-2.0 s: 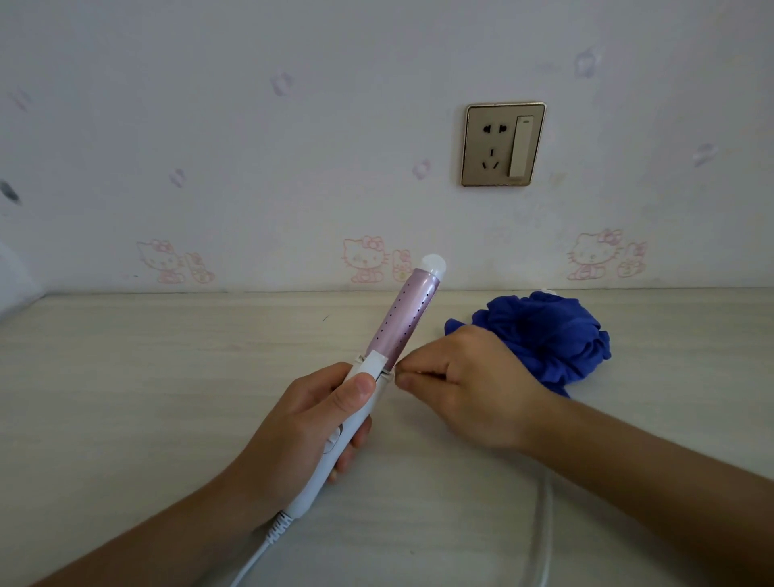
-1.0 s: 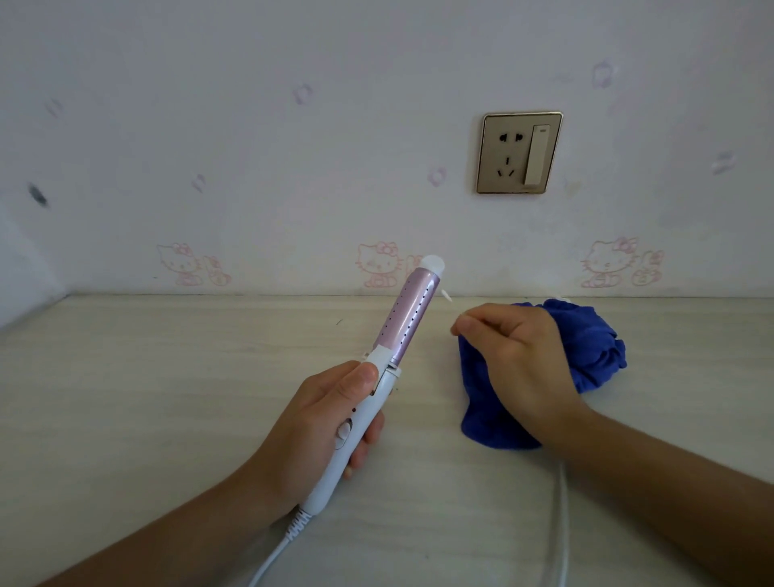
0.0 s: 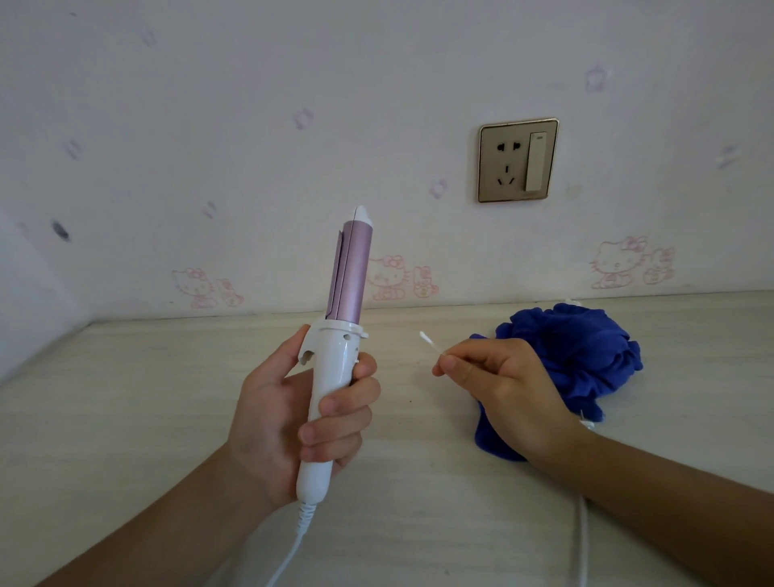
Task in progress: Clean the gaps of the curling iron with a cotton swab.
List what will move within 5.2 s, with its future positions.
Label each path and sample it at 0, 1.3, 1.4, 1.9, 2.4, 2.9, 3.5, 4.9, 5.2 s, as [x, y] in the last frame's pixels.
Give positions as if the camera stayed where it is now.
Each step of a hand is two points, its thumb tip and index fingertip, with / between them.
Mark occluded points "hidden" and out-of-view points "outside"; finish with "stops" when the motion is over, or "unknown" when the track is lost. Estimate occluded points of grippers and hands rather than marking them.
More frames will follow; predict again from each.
pink and white curling iron: [335, 349] [392, 380] [393, 381] [394, 385] stops
cotton swab: [439, 350] [442, 353] [446, 349] [466, 319] [464, 325] [435, 378] [432, 382] [427, 388] [460, 323]
left hand: [327, 329]/[362, 370] [382, 376]/[408, 397] [384, 376]/[410, 402] [382, 377]/[412, 406] [385, 383]/[410, 414] [387, 385]/[405, 413] [399, 395]/[409, 406] [382, 386]/[400, 424] [381, 387]/[401, 415]
right hand: [445, 354]/[433, 372] [439, 356]/[440, 369] [445, 348]/[446, 362] [465, 319]/[459, 329] [464, 324]/[463, 340] [433, 374]/[434, 390] [436, 375]/[436, 390] [432, 379]/[433, 393] [464, 315]/[457, 326]

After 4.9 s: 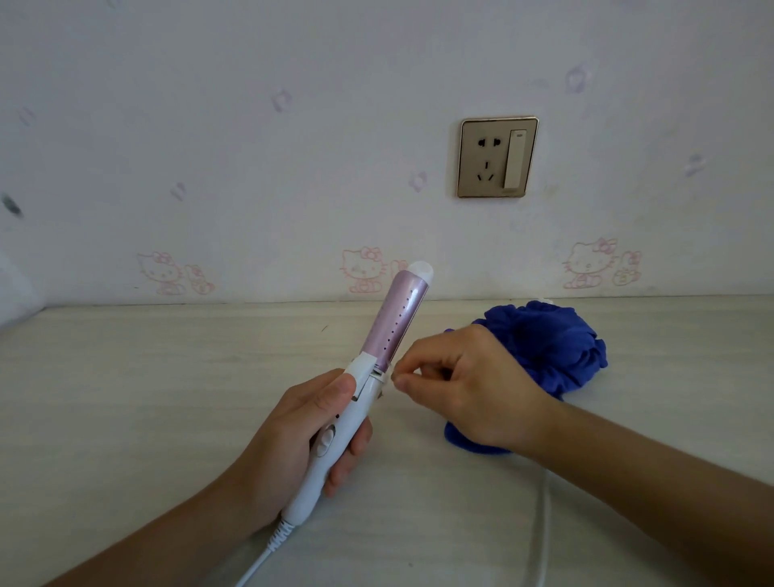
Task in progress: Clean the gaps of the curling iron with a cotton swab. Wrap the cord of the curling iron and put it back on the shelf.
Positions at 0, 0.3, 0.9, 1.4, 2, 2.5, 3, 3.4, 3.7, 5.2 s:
pink and white curling iron: [360, 381] [364, 382] [360, 384] [381, 407] [425, 448] [466, 353] [402, 373] [382, 409] [353, 407] [355, 389]
cotton swab: [392, 378] [428, 311] [405, 354] [575, 396] [736, 565] stops
left hand: [351, 378]/[369, 417] [351, 379]/[372, 408] [349, 377]/[367, 405] [378, 414]/[378, 438] [442, 486]/[432, 461] [489, 382]/[491, 338] [399, 411]/[431, 378] [348, 463]/[396, 394] [298, 492]/[359, 384] [329, 422]/[359, 365]
right hand: [404, 372]/[404, 386] [438, 309]/[431, 320] [419, 353]/[416, 363] [572, 397]/[565, 405] [668, 547]/[615, 457] outside/[296, 491] [411, 504]/[443, 575] [518, 313]/[511, 333] [558, 291]/[544, 299] [396, 492]/[474, 513]

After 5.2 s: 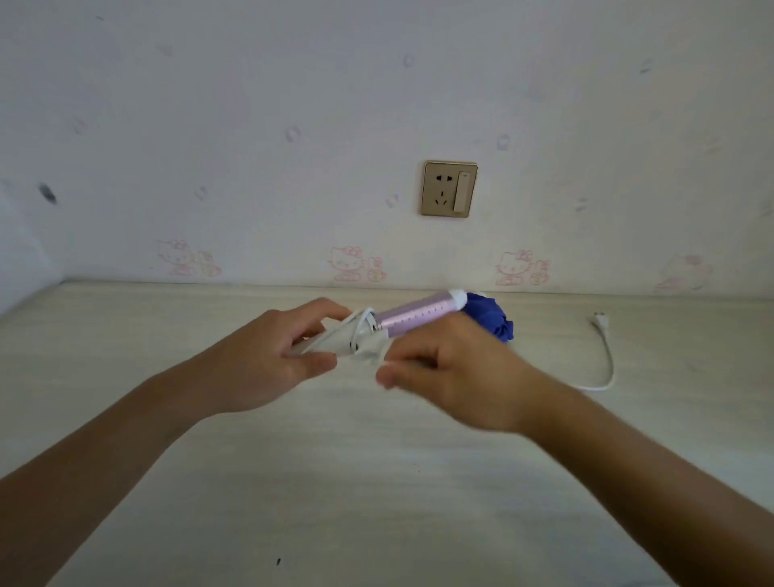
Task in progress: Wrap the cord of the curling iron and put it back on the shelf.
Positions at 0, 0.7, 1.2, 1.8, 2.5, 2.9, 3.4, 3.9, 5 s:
pink and white curling iron: [356, 334] [361, 356] [337, 317] [322, 303] [373, 378] [403, 409] [481, 414] [538, 507] [715, 495]
left hand: [336, 356]/[356, 323] [336, 376]/[358, 346] [311, 350]/[329, 307] [295, 330]/[308, 287] [342, 398]/[366, 366] [366, 435]/[393, 401] [456, 456]/[453, 436] outside/[396, 508] [648, 562]/[617, 483]
right hand: [378, 374]/[413, 390] [404, 320]/[406, 334] [399, 355]/[417, 378] [390, 346]/[416, 372] [417, 392]/[457, 403] [457, 354]/[454, 363] [456, 417]/[464, 415] [511, 514]/[511, 452] unknown

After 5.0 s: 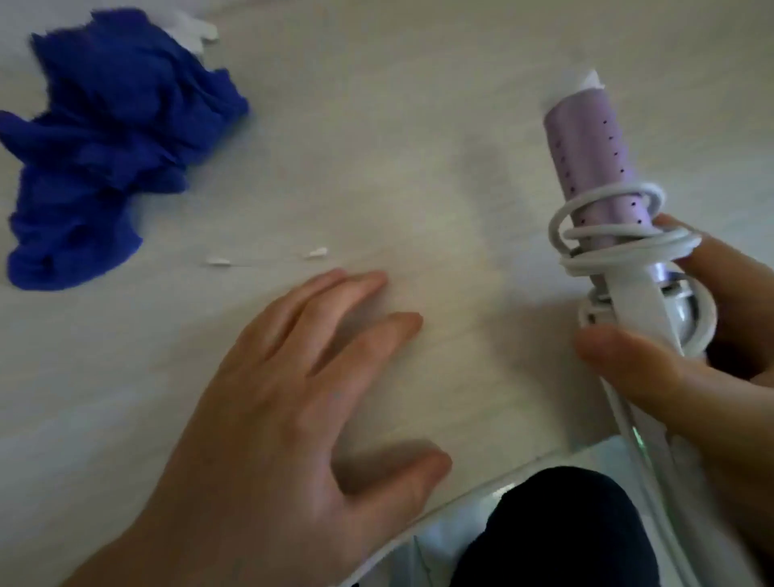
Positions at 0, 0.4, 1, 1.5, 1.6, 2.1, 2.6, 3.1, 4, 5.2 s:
pink and white curling iron: [545, 352] [668, 291] hidden hidden hidden hidden hidden hidden hidden hidden
left hand: [438, 467]/[414, 334] [463, 432]/[415, 321] unknown

